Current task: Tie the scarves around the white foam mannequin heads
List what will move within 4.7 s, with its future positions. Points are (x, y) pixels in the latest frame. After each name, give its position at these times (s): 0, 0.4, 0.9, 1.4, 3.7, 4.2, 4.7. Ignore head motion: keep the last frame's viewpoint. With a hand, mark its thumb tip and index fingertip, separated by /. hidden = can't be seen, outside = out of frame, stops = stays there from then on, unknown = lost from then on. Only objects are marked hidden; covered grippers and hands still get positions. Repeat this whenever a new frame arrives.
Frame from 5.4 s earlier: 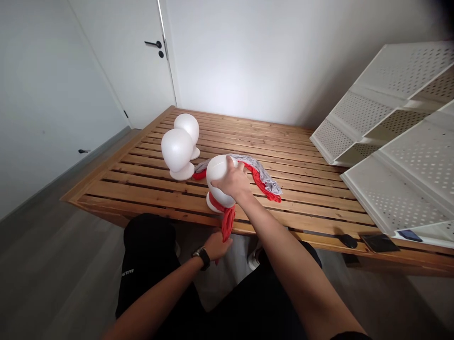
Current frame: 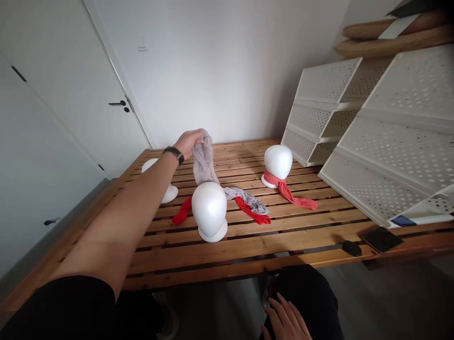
light grey scarf: (206, 165) (256, 165) (290, 297) (240, 232) (241, 245) (238, 242) (206, 258)
left hand: (206, 128)/(201, 137) (301, 118)/(282, 121) unknown
right hand: (264, 322)/(265, 309) (294, 276)/(309, 250) outside (287, 260)/(288, 260) (221, 250)/(218, 248) (233, 252)/(231, 246) (237, 253)/(235, 247)

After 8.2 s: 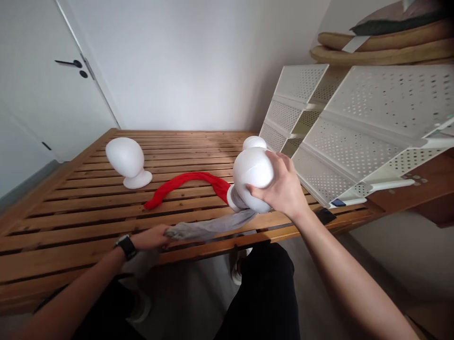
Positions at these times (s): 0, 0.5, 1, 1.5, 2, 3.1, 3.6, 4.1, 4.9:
white foam mannequin head: (252, 178) (258, 169) (261, 167) stops
white foam mannequin head: (128, 161) (128, 161) (128, 161) (128, 161) (128, 161) (123, 154) hidden hidden (187, 198)
light grey scarf: (216, 225) (234, 197) (244, 181) (244, 186) stops
bright red scarf: (195, 177) (195, 177) (195, 177) (195, 177) (195, 177) (195, 177) (195, 177) (195, 177) (207, 168)
right hand: (248, 188)/(266, 153) (257, 166)/(269, 149) (258, 164)/(269, 148) (258, 165)/(269, 149) (258, 165)/(270, 148) (214, 241)/(211, 230) (212, 240)/(207, 232) stops

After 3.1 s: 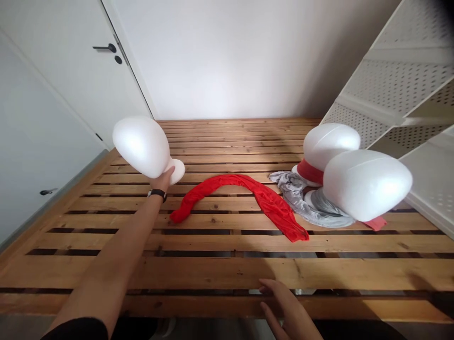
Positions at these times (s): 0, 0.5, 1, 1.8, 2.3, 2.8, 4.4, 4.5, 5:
white foam mannequin head: (145, 148) hidden hidden (224, 222) stops
bright red scarf: (238, 180) (238, 180) (238, 180) (252, 188) (272, 142) (355, 209) (364, 160) (407, 270) (270, 193)
right hand: (266, 304)/(260, 281) (263, 303)/(253, 282) (261, 307)/(252, 278) (261, 303)/(252, 276) (264, 311)/(252, 283) unknown

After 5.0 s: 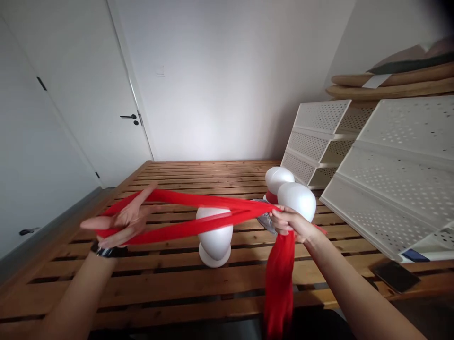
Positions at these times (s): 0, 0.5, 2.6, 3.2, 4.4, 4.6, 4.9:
white foam mannequin head: (215, 235) (215, 235) (215, 235) (215, 235) (207, 243) (210, 243) (241, 237)
bright red scarf: (241, 210) (244, 227) (204, 264) (195, 275) (222, 303) (220, 294) (215, 270)
left hand: (94, 189)/(154, 179) (181, 202)/(187, 205) (181, 260)/(184, 253) (174, 280)/(174, 285) outside unknown
right hand: (272, 211)/(274, 217) (232, 207)/(237, 212) (238, 270)/(235, 267) (232, 281)/(231, 268) (195, 251)/(208, 213) (199, 252)/(211, 213) (236, 248)/(248, 207)

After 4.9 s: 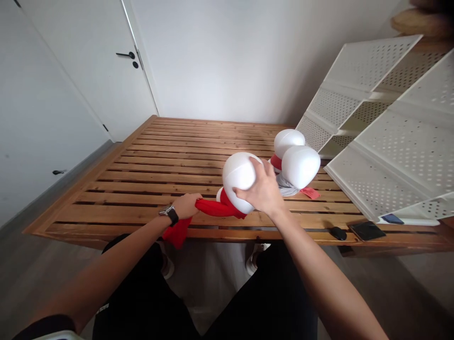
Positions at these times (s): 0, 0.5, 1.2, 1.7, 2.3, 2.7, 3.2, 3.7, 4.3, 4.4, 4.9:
white foam mannequin head: (240, 182) (317, 189) (312, 190) (315, 200) stops
bright red scarf: (215, 208) (267, 204) (274, 201) stops
left hand: (197, 207)/(202, 201) (239, 189)/(238, 188) (228, 209)/(229, 207) (177, 273)/(179, 270) (181, 275)/(182, 273) (180, 277)/(181, 276) stops
right hand: (235, 189)/(251, 157) (312, 194)/(339, 172) (308, 195)/(332, 173) (246, 272)/(243, 254) (236, 271)/(235, 268) stops

